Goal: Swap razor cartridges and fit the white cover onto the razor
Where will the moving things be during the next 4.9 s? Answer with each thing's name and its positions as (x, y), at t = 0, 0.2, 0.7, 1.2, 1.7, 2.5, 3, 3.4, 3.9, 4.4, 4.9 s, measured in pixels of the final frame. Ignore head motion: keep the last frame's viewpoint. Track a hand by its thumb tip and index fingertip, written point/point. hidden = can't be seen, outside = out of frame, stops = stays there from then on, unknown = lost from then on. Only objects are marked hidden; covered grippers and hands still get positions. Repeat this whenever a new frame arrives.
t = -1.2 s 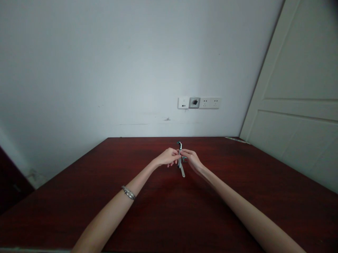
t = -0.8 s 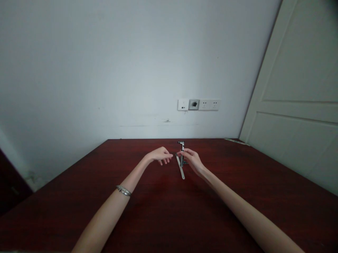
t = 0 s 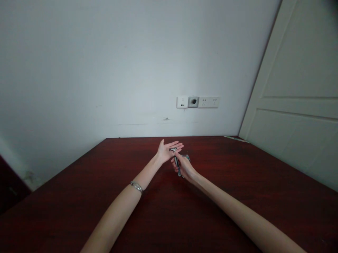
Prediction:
grey and black razor handle: (176, 161) (177, 161) (178, 161) (179, 162) (179, 162) (180, 160) (180, 157) (181, 147) (177, 149) (174, 151) (168, 151)
green and black razor cartridge: (173, 148) (173, 148) (173, 149) (170, 147) (166, 149) (164, 155) (163, 158) hidden hidden hidden hidden
white toothbrush-style brush: (179, 173) (179, 173) (179, 173) (179, 173) (179, 173) (179, 173) (179, 173) (179, 173) (179, 173) (179, 173) (179, 164)
left hand: (164, 140)/(178, 141) (165, 141)/(179, 143) (166, 142)/(179, 143) (168, 143)/(180, 143) (167, 145)/(176, 146) (165, 154)/(167, 152) (164, 150)/(166, 150) (167, 149)/(171, 148) (182, 158)/(182, 150) (178, 155)/(178, 153) (171, 155)/(171, 154)
right hand: (175, 152)/(173, 162) (175, 152)/(174, 162) (176, 154)/(175, 162) (176, 153)/(176, 163) (176, 153)/(176, 162) (179, 151)/(177, 160) (180, 149)/(176, 156) (180, 143)/(178, 143) (176, 146)/(176, 145) (179, 147)/(180, 142) (176, 164)/(178, 160)

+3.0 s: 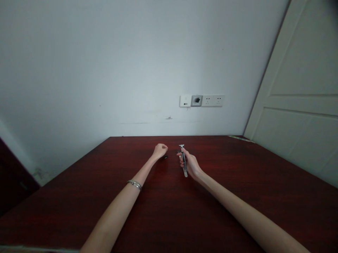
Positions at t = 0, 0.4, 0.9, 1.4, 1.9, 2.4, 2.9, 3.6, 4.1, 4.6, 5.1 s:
grey and black razor handle: (183, 156) (184, 146) (180, 149) (177, 151) (171, 150) stops
white toothbrush-style brush: (185, 171) (185, 171) (185, 171) (185, 171) (182, 164) (181, 153) (183, 143) (186, 146) (185, 144) (186, 144) (181, 147)
left hand: (166, 149)/(168, 149) (170, 148)/(174, 147) (184, 158)/(184, 149) (181, 155)/(181, 152) (174, 154)/(173, 153) stops
right hand: (183, 149)/(178, 155) (183, 143)/(181, 142) (179, 146)/(179, 144) (182, 146)/(183, 141) (179, 164)/(180, 159) (184, 155)/(181, 152) (194, 149)/(183, 140) (195, 148)/(185, 141) (194, 148)/(185, 141) (196, 147)/(186, 141) (194, 148)/(183, 143)

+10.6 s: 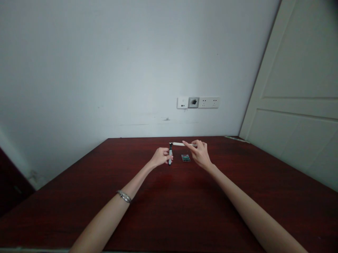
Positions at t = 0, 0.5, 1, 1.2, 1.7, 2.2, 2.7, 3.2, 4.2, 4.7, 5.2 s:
white toothbrush-style brush: (184, 145) (182, 146) (181, 148) (188, 145) (187, 144) (182, 156) (181, 152) (181, 156) (180, 153) hidden hidden
right hand: (191, 148)/(183, 142) (190, 149)/(182, 143) (191, 150)/(182, 145) (195, 149)/(187, 143) (188, 148)/(184, 144) (183, 156)/(179, 159) (181, 156)/(178, 159) (181, 159)/(177, 162) (180, 158)/(176, 161) unknown

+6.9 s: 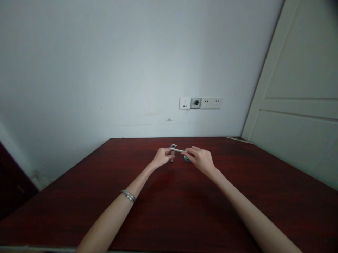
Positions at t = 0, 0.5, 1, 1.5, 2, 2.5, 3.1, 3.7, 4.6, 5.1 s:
white toothbrush-style brush: (181, 151) (181, 153) (181, 151) (192, 144) (182, 150) (184, 152) (187, 149) (187, 138) (182, 150) (181, 149)
left hand: (174, 157)/(174, 157) (175, 158)/(175, 158) (175, 158)/(174, 157) (173, 154)/(174, 153) (169, 152)/(172, 149) (170, 152)/(173, 149) (170, 152)/(172, 149) (173, 152)/(173, 149) (177, 155)/(176, 154) (176, 155)/(175, 154)
right hand: (184, 154)/(185, 153) (186, 154)/(187, 154) (185, 153)/(185, 152) (194, 145)/(191, 149) (188, 151)/(189, 155) (186, 152)/(189, 157) (190, 150)/(191, 153) (191, 142)/(187, 139) (183, 154)/(180, 146) (184, 153)/(182, 146)

